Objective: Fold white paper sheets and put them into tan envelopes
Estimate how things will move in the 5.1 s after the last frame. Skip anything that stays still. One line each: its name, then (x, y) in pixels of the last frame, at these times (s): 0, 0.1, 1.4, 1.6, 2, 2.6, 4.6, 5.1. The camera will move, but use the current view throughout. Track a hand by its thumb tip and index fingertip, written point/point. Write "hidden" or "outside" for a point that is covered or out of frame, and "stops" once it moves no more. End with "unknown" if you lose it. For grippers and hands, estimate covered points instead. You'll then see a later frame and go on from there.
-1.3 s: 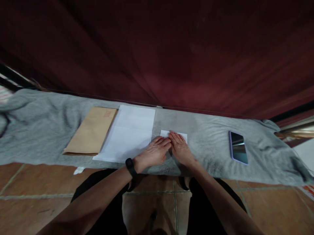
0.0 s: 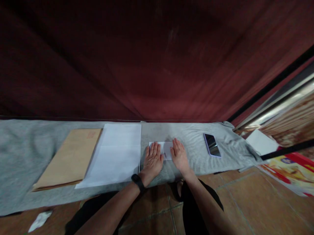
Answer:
tan envelope: (71, 157) (71, 157) (71, 157) (71, 157) (71, 157) (75, 158) hidden (135, 140)
left hand: (161, 156)/(160, 146) (160, 156)/(160, 146) (159, 158)/(157, 148) (159, 160)/(158, 151) (113, 141)/(103, 133) (83, 151)/(65, 146) unknown
right hand: (171, 150)/(171, 142) (166, 152)/(165, 143) (173, 147)/(174, 150) (174, 147)/(174, 149) (174, 147)/(175, 149) (174, 146)/(174, 146) (171, 146)/(171, 140) (157, 156)/(155, 147)

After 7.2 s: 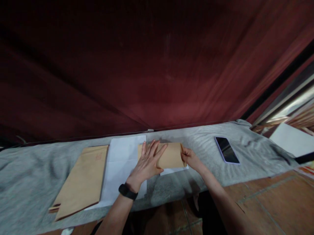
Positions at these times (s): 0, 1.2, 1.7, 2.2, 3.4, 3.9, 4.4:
tan envelope: (161, 156) (168, 169) (170, 170) (170, 170) (172, 171) (173, 172) (163, 164)
left hand: (162, 168)/(166, 146) (168, 180)/(177, 160) (163, 178)/(174, 159) (158, 176)/(171, 158) (162, 178)/(170, 157) (164, 180)/(173, 159) (160, 173)/(168, 153)

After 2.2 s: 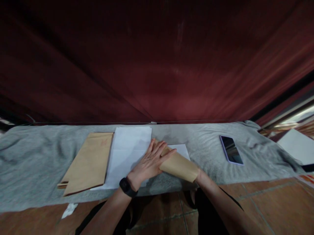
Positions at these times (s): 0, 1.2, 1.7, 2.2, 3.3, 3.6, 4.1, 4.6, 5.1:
folded white paper: (179, 151) (179, 151) (179, 151) (179, 151) (174, 156) (187, 142) (179, 143) (178, 146) hidden
tan envelope: (173, 163) (175, 164) (176, 165) (167, 156) (146, 147) (147, 147) (145, 147) (147, 147) (161, 149)
left hand: (161, 166)/(175, 151) (164, 169)/(174, 150) (166, 171)/(177, 152) (162, 164)/(173, 146) (146, 155)/(151, 136) (146, 156)/(149, 136) (146, 157)/(147, 136) (148, 156)/(150, 135) (161, 157)/(164, 137)

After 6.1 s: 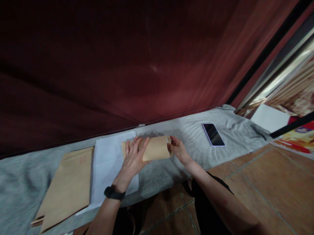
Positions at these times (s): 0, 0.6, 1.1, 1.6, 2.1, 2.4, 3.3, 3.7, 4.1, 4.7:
tan envelope: (147, 149) (152, 137) (155, 141) (160, 152) stops
left hand: (149, 157)/(147, 139) (160, 148)/(161, 147) (161, 154)/(159, 152) (160, 165)/(159, 162) (161, 165)/(158, 163) (161, 165)/(158, 167) (156, 172)/(154, 175) (153, 169)/(152, 169) (162, 153)/(162, 143) (171, 153)/(174, 145)
right hand: (166, 144)/(168, 141) (170, 143)/(170, 142) (173, 143)/(172, 143) (162, 156)/(161, 144) (160, 144)/(157, 135) (153, 145)/(150, 137) (155, 174)/(150, 162) (161, 190)/(154, 172) (163, 186)/(155, 178) (165, 182)/(159, 178)

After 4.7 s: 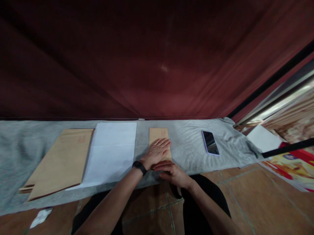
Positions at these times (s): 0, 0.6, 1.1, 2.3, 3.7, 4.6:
left hand: (168, 151)/(171, 144) (159, 162)/(165, 156) (152, 162)/(158, 151) (153, 162)/(155, 151) (165, 160)/(168, 152) (153, 167)/(152, 155)
right hand: (158, 176)/(153, 172) (166, 164)/(164, 165) (152, 185)/(155, 165) (163, 178)/(162, 162) (164, 172)/(165, 161) (164, 175)/(168, 162)

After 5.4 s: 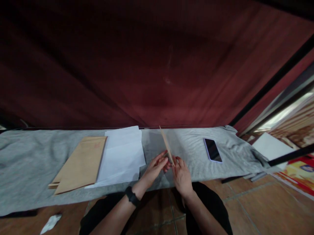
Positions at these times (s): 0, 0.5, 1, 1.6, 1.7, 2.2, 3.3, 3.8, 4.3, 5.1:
tan envelope: (167, 145) (166, 148) (164, 152) (164, 153) (164, 153) (164, 152) (164, 152) (191, 144) (193, 147) (194, 149)
left hand: (167, 160)/(167, 154) (167, 163)/(166, 160) (155, 163)/(155, 161) (168, 144)/(169, 138) (169, 147)/(171, 141) (173, 167)/(175, 158) (172, 176)/(173, 162) (165, 165)/(166, 152) (162, 164)/(163, 151) (144, 167)/(146, 156)
right hand: (174, 166)/(172, 157) (170, 164)/(163, 169) (172, 174)/(166, 168) (173, 173)/(167, 169) (172, 173)/(167, 172) (179, 168)/(174, 168) (172, 162)/(173, 158) (201, 150)/(201, 148) (208, 159)/(205, 156) (186, 160)/(186, 153)

